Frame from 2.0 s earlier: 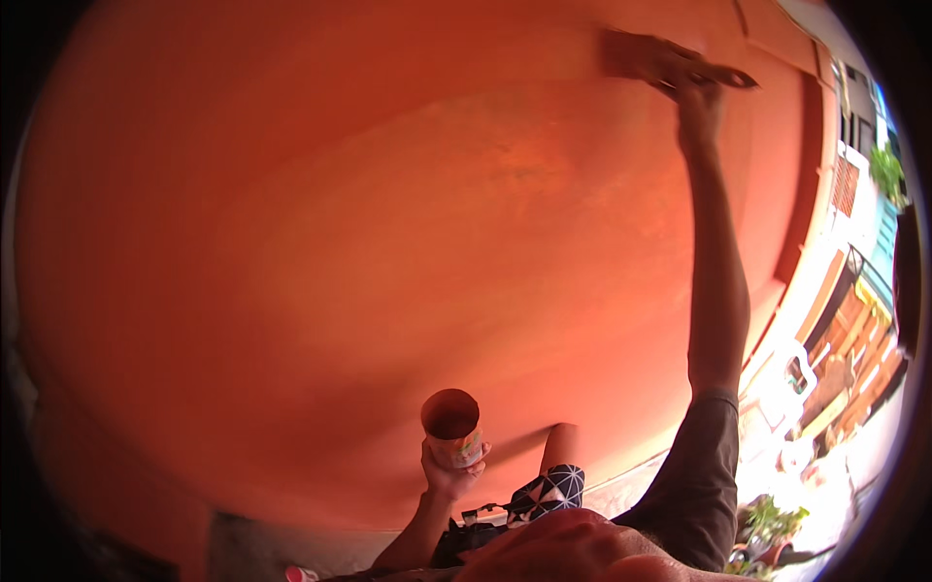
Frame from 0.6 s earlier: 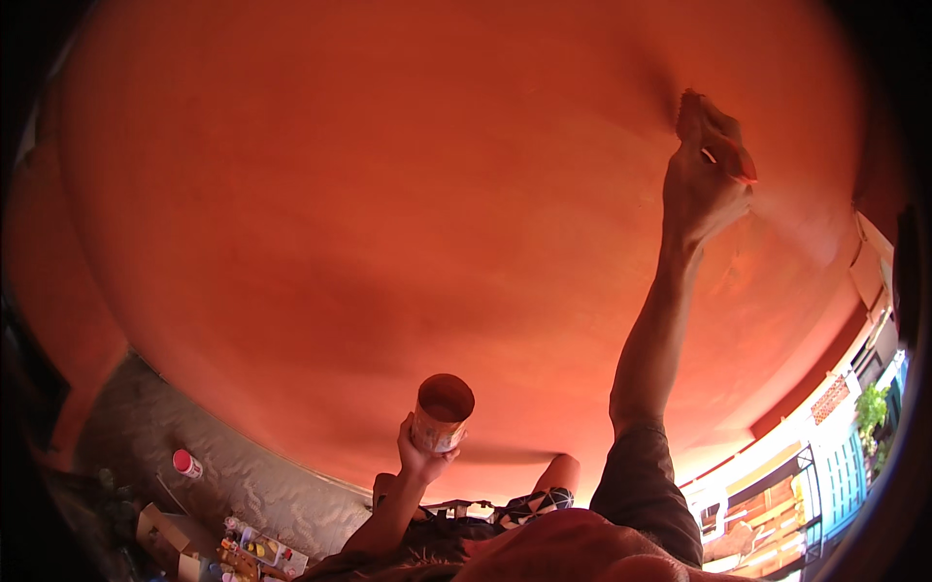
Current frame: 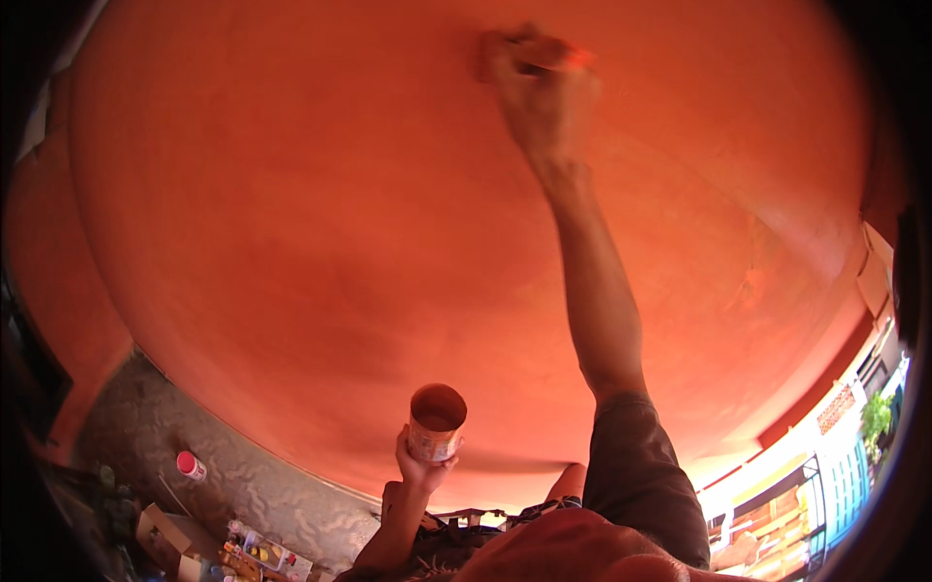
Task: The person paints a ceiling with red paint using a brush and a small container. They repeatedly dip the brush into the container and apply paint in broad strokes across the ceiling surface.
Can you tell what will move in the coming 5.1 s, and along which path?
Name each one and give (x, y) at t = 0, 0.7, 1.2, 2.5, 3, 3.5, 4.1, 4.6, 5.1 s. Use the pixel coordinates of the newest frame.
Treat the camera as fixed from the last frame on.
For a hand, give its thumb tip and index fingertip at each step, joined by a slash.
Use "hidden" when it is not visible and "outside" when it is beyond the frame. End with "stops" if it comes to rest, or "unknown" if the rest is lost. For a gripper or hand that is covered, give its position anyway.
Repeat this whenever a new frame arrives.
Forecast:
wide paintbrush with wooden handle: (536, 55) (425, 52) (715, 143) (525, 116) (665, 144) (709, 151) (775, 178) (830, 240) (552, 35)
small paint container with label: (435, 422) (439, 415) (445, 414) (448, 415) (434, 415) (440, 409) (442, 410) (453, 410) (451, 411)
left hand: (403, 425)/(434, 413) (408, 419)/(438, 407) (412, 416)/(444, 407) (415, 416)/(446, 408) (404, 415)/(439, 412) (410, 407)/(448, 411) (413, 406)/(454, 413) (424, 403)/(466, 416) (422, 404)/(466, 416)
right hand: (502, 53)/(511, 53) (448, 49)/(442, 44) (693, 114)/(693, 114) (530, 111)/(524, 97) (656, 133)/(658, 126) (707, 147)/(706, 129) (775, 170)/(775, 157) (828, 228)/(826, 226) (556, 53)/(546, 41)

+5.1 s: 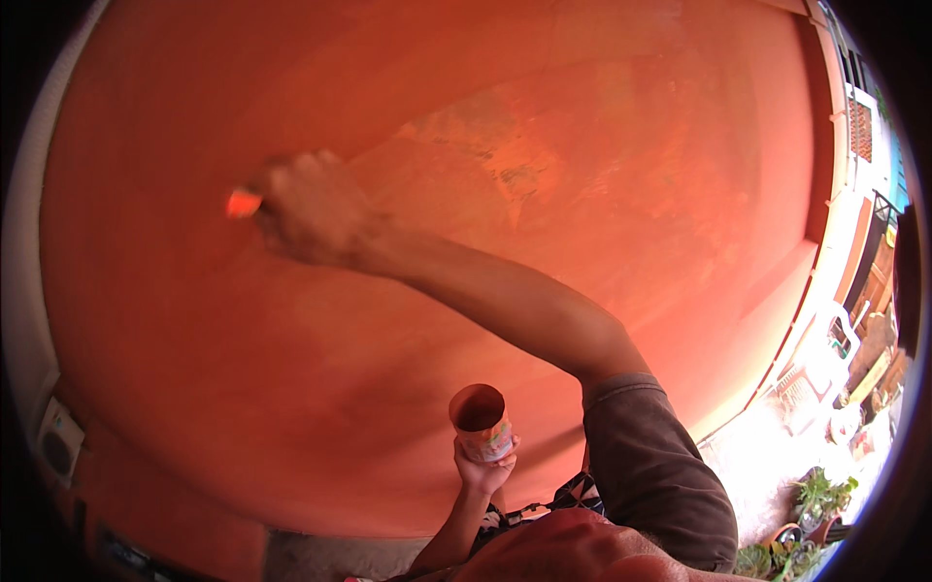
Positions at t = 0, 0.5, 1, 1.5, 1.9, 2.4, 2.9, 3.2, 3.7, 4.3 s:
wide paintbrush with wooden handle: (259, 195) (707, 46) (544, 61) (718, 46) (610, 49) (730, 47) (567, 83) (564, 255) (523, 378) (495, 410)
small paint container with label: (482, 422) (487, 420) (481, 424) (483, 422) (485, 422) (487, 419) (485, 424) (493, 427) (499, 436) (506, 447)
left hand: (457, 431)/(496, 418) (459, 427)/(501, 417) (459, 429)/(498, 420) (463, 425)/(498, 417) (465, 425)/(501, 417) (463, 423)/(502, 416) (463, 427)/(499, 418) (466, 431)/(505, 423) (474, 440)/(503, 425) (465, 455)/(497, 438)
right hand: (270, 203)/(262, 199) (707, 41)/(697, 27) (545, 64)/(534, 60) (713, 35)/(711, 28) (595, 46)/(593, 38) (721, 38)/(723, 31) (548, 86)/(542, 70) (565, 258)/(568, 236) (523, 387)/(522, 368) (495, 427)/(480, 419)

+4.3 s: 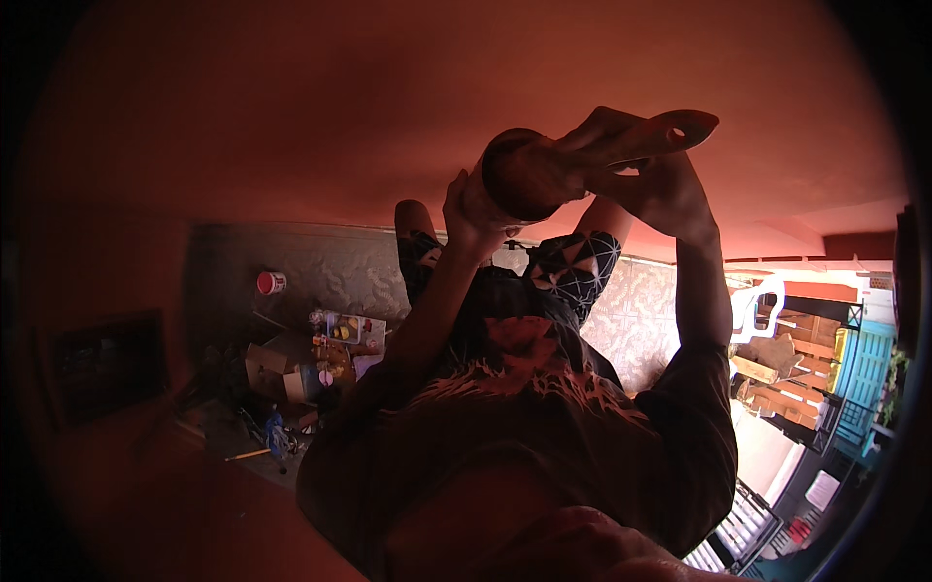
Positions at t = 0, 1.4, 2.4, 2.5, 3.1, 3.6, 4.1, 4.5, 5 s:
wide paintbrush with wooden handle: (594, 156) (507, 185) (517, 150) (516, 149) (560, 152) (585, 167) (583, 182) (573, 189) (565, 149)
small paint container with label: (511, 179) (490, 213) (510, 204) (512, 204) (528, 195) (523, 194) (532, 213) (535, 220) (524, 205)
left hand: (451, 170)/(502, 160) (441, 192)/(487, 168) (460, 188)/(498, 172) (458, 188)/(500, 170) (464, 184)/(512, 171) (467, 186)/(503, 172) (480, 192)/(517, 180) (485, 195)/(524, 182) (467, 188)/(510, 171)
right hand: (580, 181)/(561, 155) (498, 208)/(502, 192) (522, 165)/(511, 143) (523, 166)/(511, 143) (546, 184)/(537, 174) (580, 194)/(570, 186) (571, 212)/(564, 181) (591, 213)/(571, 199) (550, 177)/(565, 171)

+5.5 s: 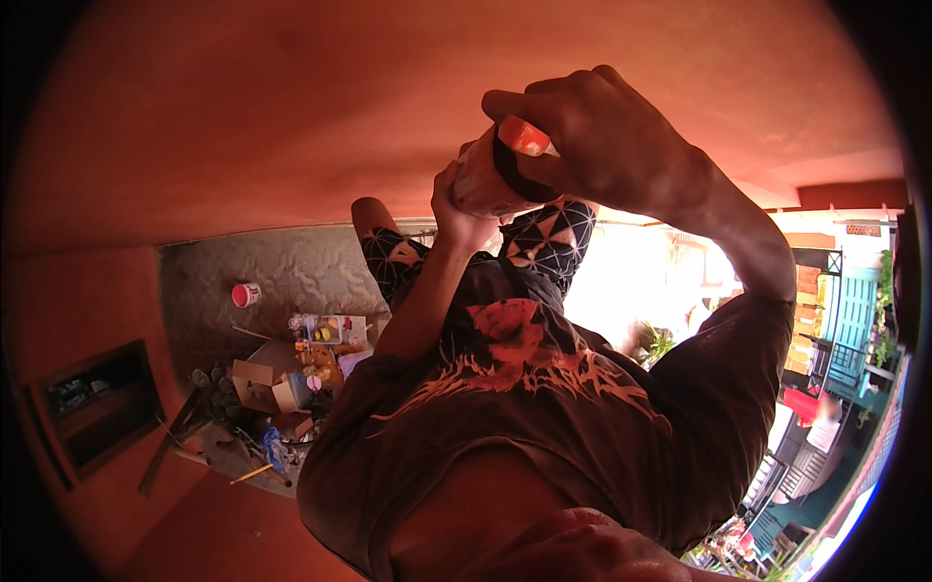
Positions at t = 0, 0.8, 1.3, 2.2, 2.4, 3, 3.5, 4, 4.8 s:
wide paintbrush with wooden handle: (527, 145) (587, 90) (570, 81) hidden hidden hidden hidden hidden hidden
small paint container with label: (498, 173) (493, 129) (477, 115) (413, 98) (387, 103) (404, 94) (425, 91) (413, 91) (457, 82)
left hand: (445, 160)/(485, 144) (429, 130)/(473, 116) (417, 122)/(460, 103) (359, 123)/(399, 93) (336, 135)/(373, 99) (358, 117)/(394, 88) (383, 108)/(423, 82) (373, 109)/(418, 85) (412, 92)/(465, 77)
right hand: (525, 159)/(496, 112) (627, 61)/(630, 71) (616, 70)/(606, 68) unknown

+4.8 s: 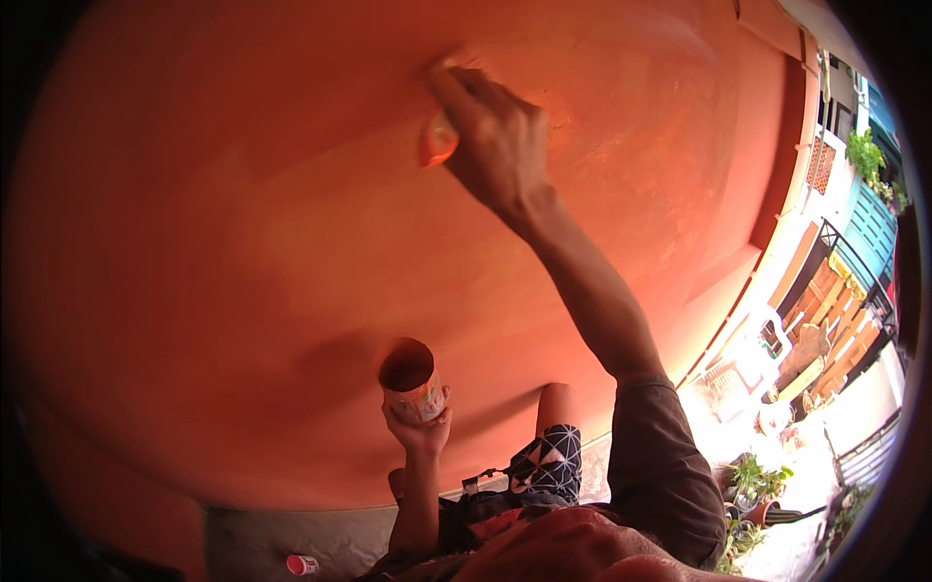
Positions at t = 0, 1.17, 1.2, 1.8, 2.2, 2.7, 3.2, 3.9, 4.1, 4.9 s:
wide paintbrush with wooden handle: (444, 116) (489, 68) (520, 60) (693, 77) (668, 68) (644, 77) (743, 59) (746, 84) (728, 78) (730, 81)
small paint container with label: (412, 380) (427, 381) (427, 383) (430, 374) (444, 372) (447, 372) (449, 370) (446, 376) (445, 383) (444, 394)
left hand: (386, 394)/(416, 375) (398, 390)/(436, 371) (398, 390)/(437, 371) (406, 381)/(446, 365) (420, 378)/(458, 362) (423, 378)/(460, 365) (425, 376)/(463, 361) (419, 381)/(459, 367) (417, 389)/(455, 374) (417, 404)/(451, 389)
right hand: (456, 110)/(439, 88) (466, 79)/(466, 69) (497, 59)/(496, 52) (686, 69)/(683, 63) (664, 62)/(661, 53) (643, 78)/(637, 73) (722, 45)/(725, 42) (742, 79)/(741, 76) (720, 67)/(720, 65) (726, 79)/(717, 71)

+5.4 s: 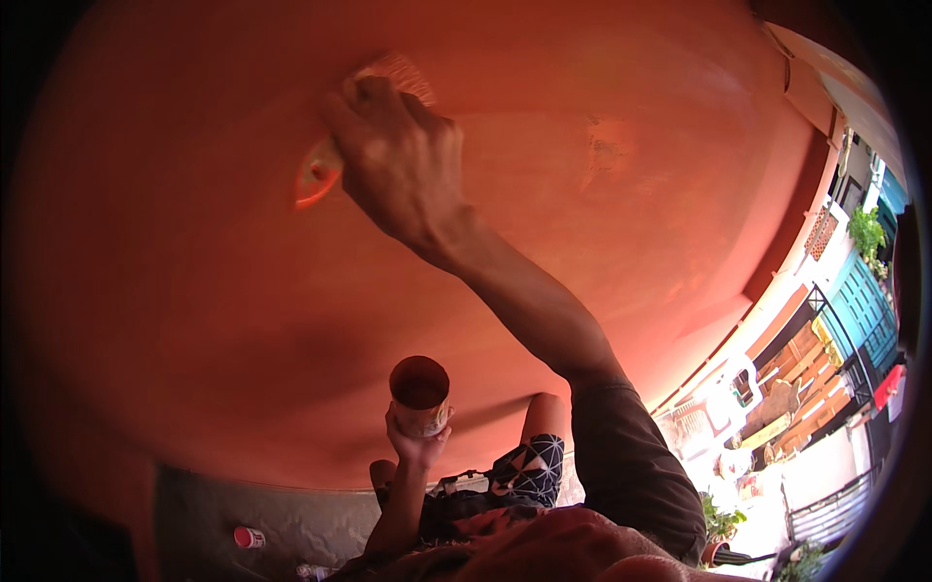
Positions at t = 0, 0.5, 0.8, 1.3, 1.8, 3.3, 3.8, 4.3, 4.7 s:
wide paintbrush with wooden handle: (354, 127) (535, 72) (343, 116) (247, 124) (260, 162) (426, 80) (192, 233) (617, 94) (768, 173)
small paint container with label: (421, 396) (403, 403) (399, 405) (380, 408) (384, 410) (361, 411) (363, 411) (391, 391) (435, 376)
left hand: (391, 403)/(423, 390) (372, 412)/(402, 393) (370, 414)/(397, 397) (351, 421)/(376, 401) (354, 421)/(378, 401) (336, 424)/(357, 403) (342, 422)/(370, 405) (371, 397)/(407, 383) (415, 378)/(452, 368)
right hand: (360, 131)/(342, 115) (510, 56)/(516, 54) (343, 104)/(330, 99) (218, 133)/(229, 123) (269, 150)/(244, 143) (406, 62)/(413, 71) (196, 229)/(181, 217) (618, 87)/(616, 76) (769, 165)/(764, 162)

